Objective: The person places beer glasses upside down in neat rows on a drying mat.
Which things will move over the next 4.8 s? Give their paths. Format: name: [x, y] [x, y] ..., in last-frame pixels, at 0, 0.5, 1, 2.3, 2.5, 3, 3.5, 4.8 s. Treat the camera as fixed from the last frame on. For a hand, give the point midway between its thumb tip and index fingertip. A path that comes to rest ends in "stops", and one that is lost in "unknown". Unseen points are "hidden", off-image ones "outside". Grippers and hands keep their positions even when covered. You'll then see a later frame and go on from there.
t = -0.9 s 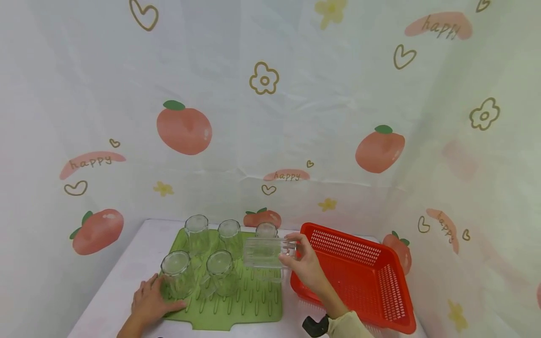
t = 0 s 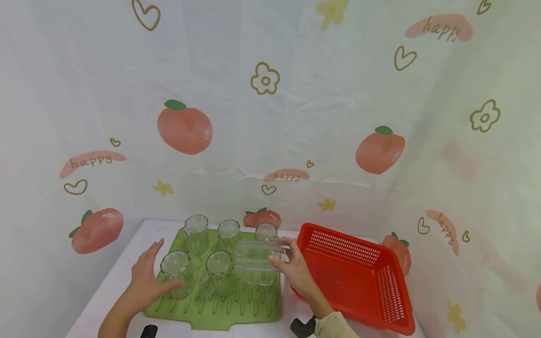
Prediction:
clear glass beer mug: [260, 255] [258, 257] [258, 258] [255, 265] [256, 265] [257, 269] [261, 269] [265, 275]
left hand: [167, 262] [194, 249] [223, 250] [246, 258] [249, 259] [255, 256] [267, 263] [275, 275]
right hand: [269, 251] [268, 251] [269, 253] [262, 262] [263, 264] [269, 265] [282, 250] [279, 241]

